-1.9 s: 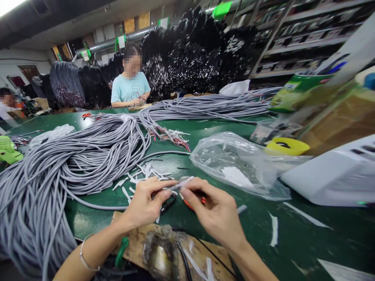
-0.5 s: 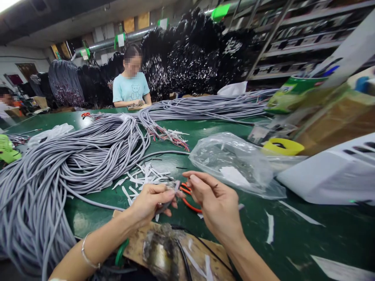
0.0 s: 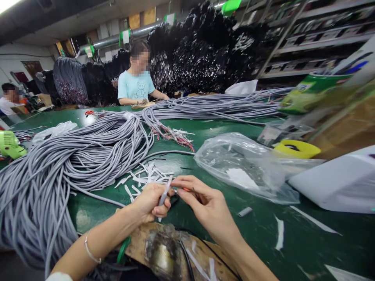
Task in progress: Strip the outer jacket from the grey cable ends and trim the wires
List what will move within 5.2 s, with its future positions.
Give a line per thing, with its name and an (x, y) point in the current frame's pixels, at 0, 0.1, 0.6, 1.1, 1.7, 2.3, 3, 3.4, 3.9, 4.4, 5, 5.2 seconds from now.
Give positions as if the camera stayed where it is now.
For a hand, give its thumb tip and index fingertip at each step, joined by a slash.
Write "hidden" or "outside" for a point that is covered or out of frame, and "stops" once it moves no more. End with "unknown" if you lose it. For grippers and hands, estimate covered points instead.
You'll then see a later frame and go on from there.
grey cable: (163, 198) (163, 198) (159, 187) (174, 192) (177, 199) (172, 192) (164, 180) (177, 194) (157, 177) (151, 184) (160, 191) (156, 189)
black thread snips: (173, 200) (173, 200) (173, 200) (173, 200) (173, 200) (173, 200) (173, 200) (173, 200) (173, 200) (170, 187) (178, 189) (203, 191)
thin metal pick: hidden hidden hidden hidden hidden hidden (212, 192) (212, 201) (190, 217) hidden hidden hidden
left hand: (176, 187)/(172, 194) (176, 189)/(172, 196) (168, 175)/(172, 177) (179, 185)/(169, 204) (178, 202)/(184, 211) (177, 194)/(178, 204) (170, 180)/(171, 179) (172, 194)/(178, 199) (171, 178)/(168, 175) (162, 181)/(161, 192) (166, 191)/(178, 209) (170, 187)/(180, 184)
right hand: (178, 188)/(169, 187) (174, 191)/(166, 187) (170, 194)/(161, 197) (183, 185)/(180, 189) (181, 185)/(195, 210) (181, 189)/(187, 203) (187, 180)/(177, 194) (195, 185)/(191, 196) (186, 219)/(189, 219) (176, 190)/(168, 193) (178, 187)/(179, 206) (184, 187)/(181, 191)

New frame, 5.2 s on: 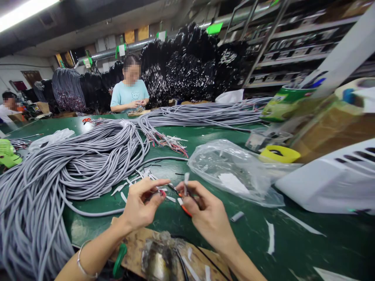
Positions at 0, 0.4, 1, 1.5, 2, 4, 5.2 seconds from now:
grey cable: (151, 196) (160, 203) (154, 199) (151, 184) (148, 183) hidden hidden
black thread snips: (192, 197) (194, 199) (188, 193) (186, 189) (178, 224) stops
orange-handled scissors: (184, 203) (184, 203) (184, 203) (184, 203) (188, 203) (182, 198) (188, 196)
white wrapping strip: (186, 182) (204, 213) (201, 207) (199, 199) hidden hidden hidden
left hand: (164, 193)/(174, 190) (175, 201)/(177, 189) (163, 182)/(160, 188) (165, 185)/(159, 180) (163, 186)/(157, 182) outside (112, 181)/(110, 179)
right hand: (176, 193)/(175, 197) (173, 192)/(178, 205) (168, 189)/(173, 202) (173, 187)/(174, 197) (197, 204)/(190, 199) (181, 193)/(179, 191) (175, 211)/(178, 217)

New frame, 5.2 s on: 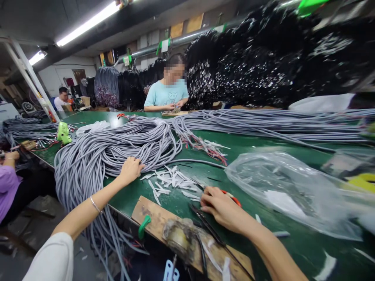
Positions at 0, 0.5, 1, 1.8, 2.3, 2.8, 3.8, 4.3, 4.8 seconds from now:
grey cable: hidden (122, 159) (85, 170) (205, 186) (191, 180) (191, 181) (193, 184) (192, 178) (198, 182)
orange-handled scissors: (221, 195) (208, 193) (212, 190) stops
thin metal pick: hidden hidden (215, 191) (260, 193) (224, 195) (226, 195) (225, 197) (230, 196) (229, 199)
left hand: (143, 166)/(141, 164) (130, 151)/(123, 160) (47, 126)/(61, 129) (213, 186)/(221, 186) (202, 177)/(208, 174) (204, 179)/(209, 174) (202, 181)/(207, 180) (200, 175)/(203, 174) (202, 182)/(208, 179)
right hand: (202, 205)/(205, 210) (210, 186)/(207, 188) (203, 183)/(202, 188) (225, 176)/(220, 186) (214, 181)/(206, 188) (215, 181)/(208, 191) (212, 181)/(206, 186) (220, 183)/(216, 187) (215, 182)/(210, 187)

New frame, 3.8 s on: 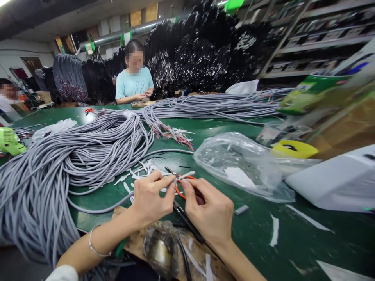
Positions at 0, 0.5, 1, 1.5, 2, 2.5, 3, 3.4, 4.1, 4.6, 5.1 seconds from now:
grey cable: (165, 187) (164, 180) (170, 185) (170, 186) (163, 180) (167, 181) (156, 177) (163, 182) (153, 175) (160, 180) (157, 176)
thin metal pick: (196, 194) (202, 195) (201, 197) (203, 198) (200, 195) (200, 192) hidden hidden hidden (197, 193) (198, 192)
left hand: (174, 182)/(179, 179) (171, 177)/(174, 174) (174, 183)/(179, 178) (174, 185)/(179, 181) (172, 177)/(177, 180) (176, 181)/(180, 181) (165, 171)/(171, 181) (172, 177)/(176, 184) (165, 172)/(169, 177) (178, 174)/(176, 189) (164, 174)/(167, 173)
right hand: (183, 181)/(179, 186) (191, 183)/(188, 188) (186, 183)/(182, 188) (187, 186)/(182, 191) (185, 181)/(181, 186) (185, 179)/(181, 188) (184, 184)/(180, 188) (188, 179)/(186, 183) (174, 203)/(171, 214) (181, 180)/(178, 187) (219, 185)/(215, 188)

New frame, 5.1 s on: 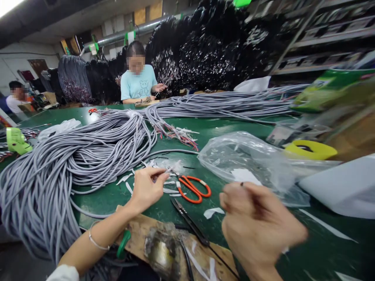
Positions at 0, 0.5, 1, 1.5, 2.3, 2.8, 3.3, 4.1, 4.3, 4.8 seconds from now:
grey cable: (157, 176) (163, 181) (163, 181) (163, 181) (170, 186) (168, 181) (177, 189) (167, 192) (163, 192) (177, 186)
thin metal pick: (199, 192) (200, 192) (201, 191) hidden hidden hidden hidden hidden hidden (212, 186)
left hand: (165, 174)/(167, 173) (170, 179)/(175, 177) (173, 178)/(176, 187) (173, 177)/(177, 179) (179, 183)/(183, 193) (178, 179)/(171, 195) (181, 186)/(180, 197) (172, 171)/(170, 181) (164, 163)/(163, 176) (176, 191)/(189, 181)
right hand: (219, 185)/(215, 188) (181, 184)/(176, 185) (180, 179)/(181, 178) (186, 180)/(179, 185) (194, 174)/(188, 181) (178, 178)/(182, 182) (178, 177)/(180, 186) (196, 184)/(188, 189) (195, 185)/(188, 189) (192, 177)/(191, 187)

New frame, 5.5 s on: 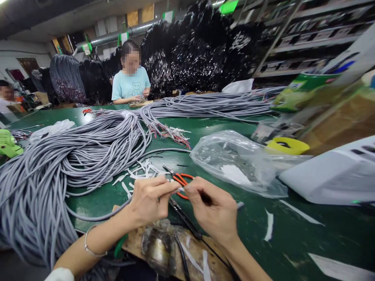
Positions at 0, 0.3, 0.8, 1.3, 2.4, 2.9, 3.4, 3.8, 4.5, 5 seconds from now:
grey cable: (172, 188) (168, 190) (167, 187) (159, 182) (166, 188) (158, 180) (159, 178) (158, 172) (150, 181) (160, 184)
black thread snips: (177, 208) (177, 208) (177, 208) (177, 208) (177, 208) (177, 208) (177, 208) (177, 208) (174, 199) (183, 186)
thin metal pick: (203, 197) (202, 194) (199, 190) hidden (203, 187) (186, 196) (197, 206) hidden hidden hidden
white wrapping strip: hidden hidden hidden hidden hidden (169, 185) (174, 188) (182, 169) (176, 165) (193, 183)
left hand: (172, 189)/(182, 190) (171, 186)/(180, 188) (174, 185)/(178, 188) (167, 177)/(172, 182) (175, 189)/(177, 188) (163, 178)/(173, 179) (167, 178)/(173, 178) (170, 175)/(171, 165) (156, 173)/(166, 188) (167, 184)/(176, 205)
right hand: (184, 184)/(190, 203) (176, 179)/(183, 199) (179, 180)/(183, 195) (172, 185)/(171, 202) (183, 179)/(185, 190) (171, 189)/(176, 208) (179, 191)/(181, 209) (186, 198)/(185, 193) (183, 203)/(180, 208) (182, 188)/(170, 191)

